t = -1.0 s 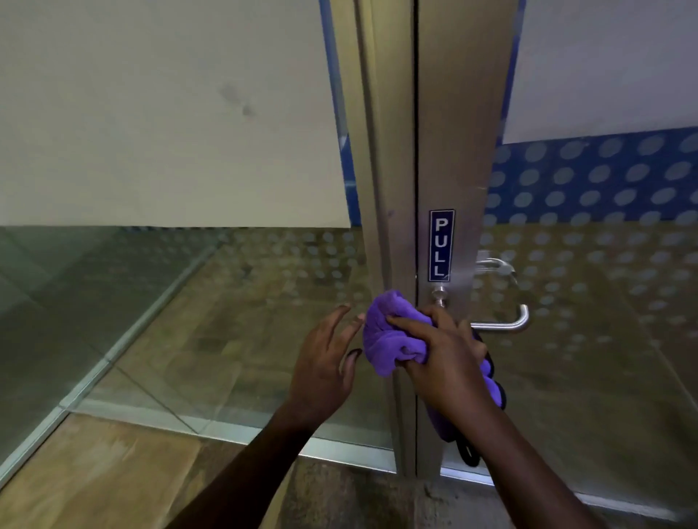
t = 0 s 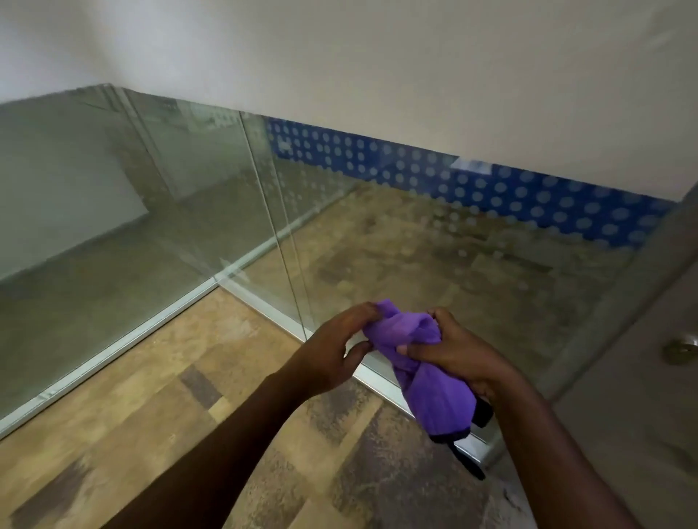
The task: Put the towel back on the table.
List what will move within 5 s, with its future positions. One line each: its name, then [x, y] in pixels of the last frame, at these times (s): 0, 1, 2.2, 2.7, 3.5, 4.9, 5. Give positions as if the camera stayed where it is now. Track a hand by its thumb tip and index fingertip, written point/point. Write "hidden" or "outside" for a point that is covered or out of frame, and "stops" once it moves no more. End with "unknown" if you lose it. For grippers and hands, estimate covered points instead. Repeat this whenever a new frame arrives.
purple towel with black trim: [428, 371] [248, 378] outside outside outside outside outside
left hand: [370, 340]/[380, 308] [190, 388]/[188, 369] outside outside outside outside outside
right hand: [397, 357]/[413, 327] [303, 332]/[259, 370] outside outside outside outside outside

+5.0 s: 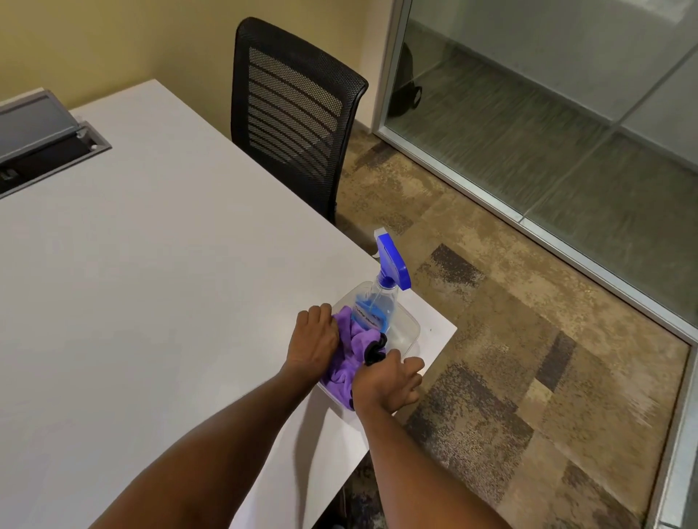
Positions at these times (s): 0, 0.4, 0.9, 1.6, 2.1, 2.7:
purple towel with black trim: [351, 354] [350, 352] [352, 351] [350, 356] [348, 358] [369, 369]
left hand: [338, 333]/[328, 317] [328, 327]/[317, 318] [329, 325]/[309, 324] [313, 340]/[303, 334] [315, 342]/[299, 334] [362, 368]/[350, 366]
right hand: [366, 364]/[385, 359] [362, 362]/[389, 358] [358, 357]/[397, 348] [360, 379]/[374, 369] [378, 366]/[383, 371] [463, 415]/[462, 412]

